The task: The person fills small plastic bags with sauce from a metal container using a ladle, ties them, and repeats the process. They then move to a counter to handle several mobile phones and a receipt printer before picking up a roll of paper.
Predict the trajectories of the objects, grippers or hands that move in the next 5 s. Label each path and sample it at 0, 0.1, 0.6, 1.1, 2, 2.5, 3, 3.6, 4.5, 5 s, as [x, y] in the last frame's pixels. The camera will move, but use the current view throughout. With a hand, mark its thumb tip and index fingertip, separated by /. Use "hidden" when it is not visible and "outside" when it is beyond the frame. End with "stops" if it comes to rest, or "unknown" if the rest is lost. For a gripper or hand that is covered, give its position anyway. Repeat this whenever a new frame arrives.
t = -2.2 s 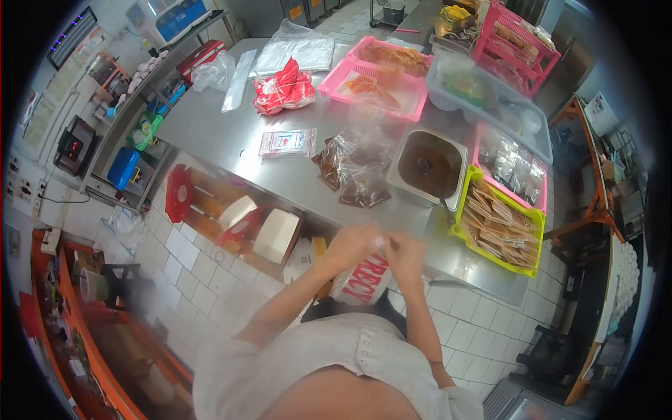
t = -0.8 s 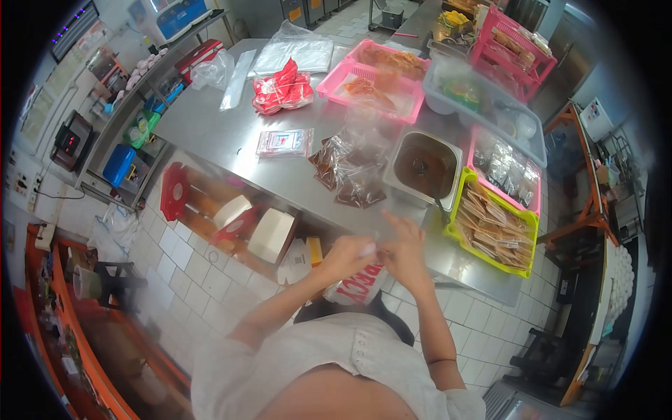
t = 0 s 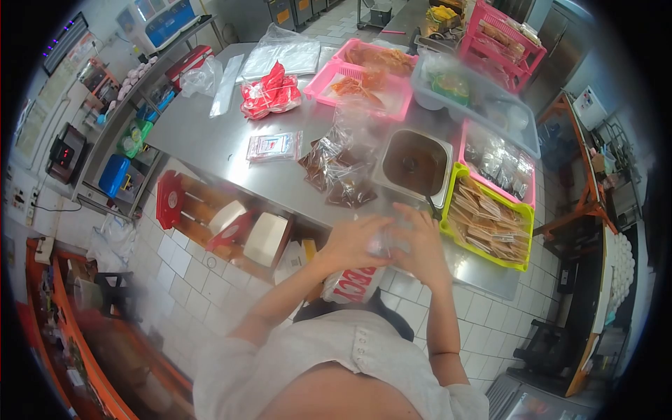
black ladle: [423, 190] [423, 190] [434, 177] [424, 196] [443, 191] [471, 151] [461, 171] [460, 170] [428, 185] [428, 185]
small clear zip bag: [385, 239] [388, 232] [354, 224] [344, 223] [378, 185] [420, 157] [417, 163] [409, 165] [374, 222] [346, 233]
bunch of empty zip bags: [374, 245] [370, 239] [340, 234] [330, 230] [362, 188] [395, 155] [394, 162] [388, 167] [344, 213] [330, 233]
left hand: [389, 260]/[389, 219] [387, 253]/[384, 212] [365, 244]/[351, 198] [356, 239]/[341, 202] [390, 201]/[375, 166] [430, 175]/[417, 136] [431, 180]/[416, 145] [425, 183]/[408, 143] [365, 203]/[363, 199] [342, 221]/[337, 220]
right hand: [399, 253]/[391, 234] [406, 232]/[407, 216] [454, 192]/[452, 186] [442, 196]/[438, 190] [457, 205]/[451, 201] [506, 202]/[501, 191] [505, 220]/[502, 205] [497, 213]/[491, 204] [386, 220]/[388, 209] [350, 228]/[356, 224]

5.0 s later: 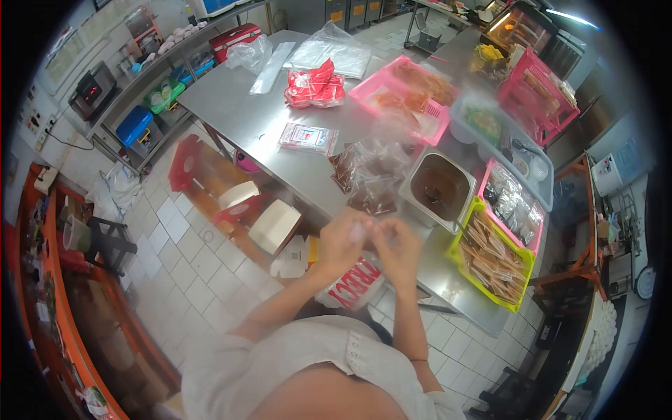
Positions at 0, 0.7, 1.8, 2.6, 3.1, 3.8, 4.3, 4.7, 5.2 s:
small clear zip bag: [371, 235] [386, 146] hidden hidden hidden hidden hidden hidden hidden
small clear zip bag: hidden hidden [347, 217] [371, 235] [379, 253] [383, 244] [392, 247] [401, 256] [405, 252]
bunch of empty zip bags: [356, 231] [313, 230] [330, 221] [355, 230] [371, 256] [375, 248] [383, 249] [388, 259] [392, 257]
left hand: [370, 222]/[365, 221] [313, 214]/[315, 207] [343, 218]/[342, 202] [369, 232]/[368, 234] [370, 265]/[372, 248] [379, 255]/[374, 247] [383, 260]/[378, 241] [390, 272]/[411, 235] [395, 269]/[414, 233]
right hand: [375, 231]/[382, 228] [376, 159]/[387, 151] [356, 227]/[358, 227] [381, 239]/[383, 230] [380, 257]/[381, 252] [388, 252]/[390, 246] [391, 263]/[391, 247] [404, 269]/[406, 246] [407, 259]/[407, 245]

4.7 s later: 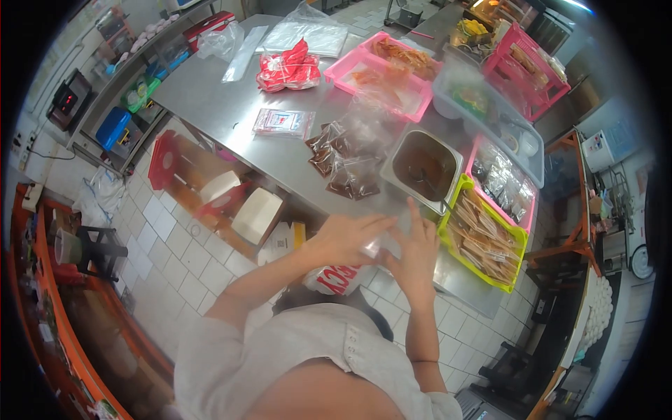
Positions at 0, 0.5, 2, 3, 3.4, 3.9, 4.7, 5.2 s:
black ladle: [435, 192] [435, 192] [444, 183] [438, 195] [487, 162] [488, 174] [485, 174] [448, 190]
small clear zip bag: [385, 243] [389, 239] [350, 205] [381, 180] [434, 159] [451, 158] [441, 166] [426, 181]
bunch of empty zip bags: [372, 247] [376, 245] [337, 207] [366, 180] [416, 156] [432, 154] [425, 163] [409, 181]
left hand: [374, 259]/[394, 220] [380, 256]/[397, 218] [363, 224]/[352, 184] [394, 195]/[381, 160] [441, 175]/[428, 141] [460, 178]/[446, 138] [454, 186]/[442, 143] [437, 198]/[422, 157]
right hand: [389, 255]/[390, 232] [392, 245]/[391, 231] [451, 196]/[447, 179] [450, 222]/[446, 214] [508, 203]/[505, 194] [522, 216]/[519, 205] [517, 215]/[511, 204] [463, 193]/[465, 189]

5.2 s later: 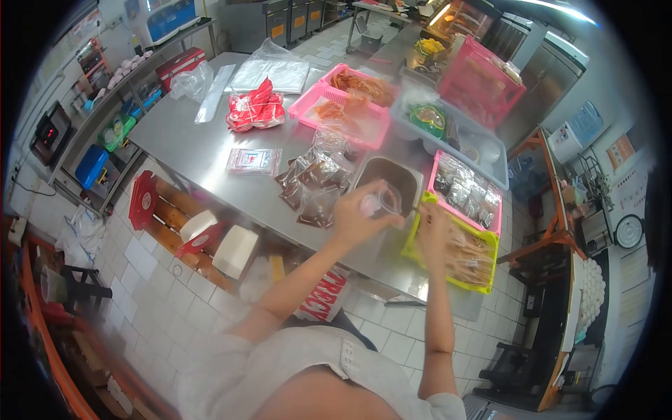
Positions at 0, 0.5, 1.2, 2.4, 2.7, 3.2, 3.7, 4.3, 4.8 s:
small clear zip bag: [385, 203] [356, 219] [316, 249] hidden hidden hidden hidden hidden hidden
small clear zip bag: hidden hidden hidden [284, 222] [308, 221] [331, 235] [354, 265] [364, 259] [369, 241]
bunch of empty zip bags: [370, 205] [334, 223] [301, 244] [274, 229] [292, 239] [314, 247] [344, 268] [354, 260] [351, 247]
left hand: [397, 217]/[379, 182] [362, 227]/[348, 201] [304, 244]/[307, 237] [279, 224]/[283, 215] [292, 229]/[298, 222] [331, 246]/[331, 246] [349, 273]/[348, 263] [362, 273]/[359, 251] [366, 258]/[364, 222]
right hand: [424, 209]/[427, 205] [370, 207]/[374, 207] [321, 249]/[323, 240] [283, 233]/[292, 222] [316, 232]/[319, 232] [346, 249]/[345, 241] [357, 269]/[356, 265] [370, 266]/[367, 251] [384, 245]/[391, 233]

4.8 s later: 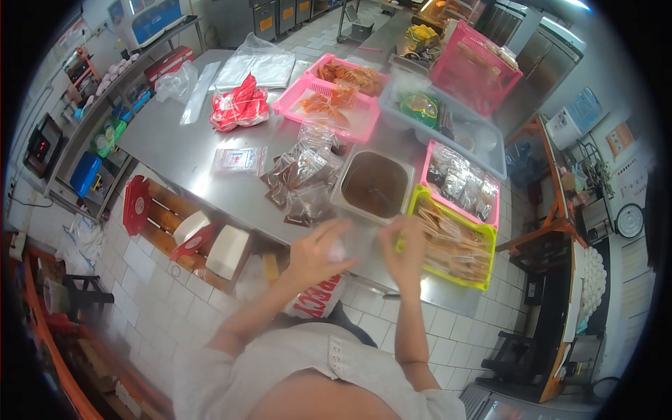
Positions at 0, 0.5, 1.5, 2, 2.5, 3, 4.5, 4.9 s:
black ladle: [391, 208] [398, 201] [387, 222] [408, 211] [433, 169] [425, 190] [386, 207] [386, 207]
small clear zip bag: [354, 243] [311, 231] [304, 229] [330, 202] [371, 173] [367, 178] [321, 252] [299, 260]
bunch of empty zip bags: [336, 250] [299, 238] [292, 231] [317, 198] [351, 163] [345, 168] [299, 243] [286, 252]
left hand: [352, 260]/[348, 223] [325, 249]/[302, 214] [318, 245]/[302, 213] [344, 216]/[329, 183] [384, 184]/[369, 149] [381, 189]/[365, 158] [330, 253]/[321, 228] [301, 247]/[298, 246]
right hand: [370, 247]/[377, 234] [407, 206]/[411, 205] [402, 239]/[398, 235] [417, 228]/[413, 222] [462, 208]/[455, 200] [460, 223]/[458, 211] [331, 251]/[333, 243] [305, 255]/[308, 251]

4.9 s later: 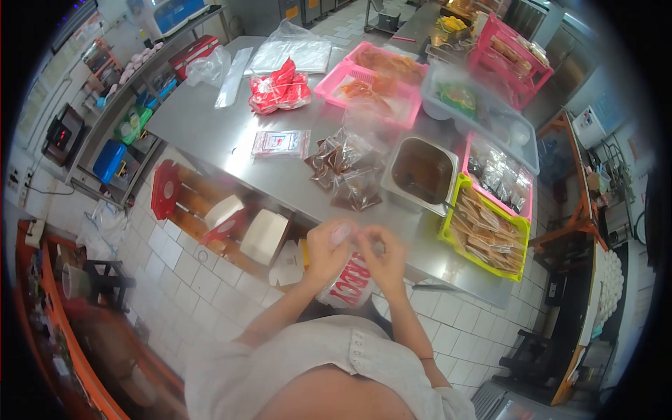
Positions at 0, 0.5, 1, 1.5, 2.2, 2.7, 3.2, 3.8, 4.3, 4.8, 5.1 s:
small clear zip bag: [357, 241] [314, 231] [333, 157] hidden hidden hidden hidden hidden hidden hidden hidden
small clear zip bag: hidden hidden hidden [323, 224] [355, 215] [361, 227] [368, 240] [359, 228] [361, 232] [367, 246] [366, 249]
bunch of empty zip bags: [340, 234] [288, 216] [290, 226] [312, 223] [329, 227] [346, 233] [359, 243] [355, 240] [357, 244] [355, 245] [355, 251]
left hand: [356, 229]/[351, 228] [300, 208]/[300, 209] [287, 213]/[287, 205] [319, 218]/[329, 211] [343, 224]/[343, 217] [362, 233]/[361, 236] [363, 251]/[354, 239] [358, 245]/[355, 237] [362, 250]/[362, 238] [358, 254]/[356, 244] [364, 263]/[361, 244]
right hand: [360, 237]/[363, 233] [342, 221]/[340, 219] [316, 201]/[328, 192] [326, 228]/[331, 224] [366, 225]/[365, 215] [366, 243]/[367, 235] [369, 244]/[372, 239] [370, 241]/[369, 237] [372, 250]/[372, 249] [376, 245]/[378, 241] [373, 257]/[370, 243]

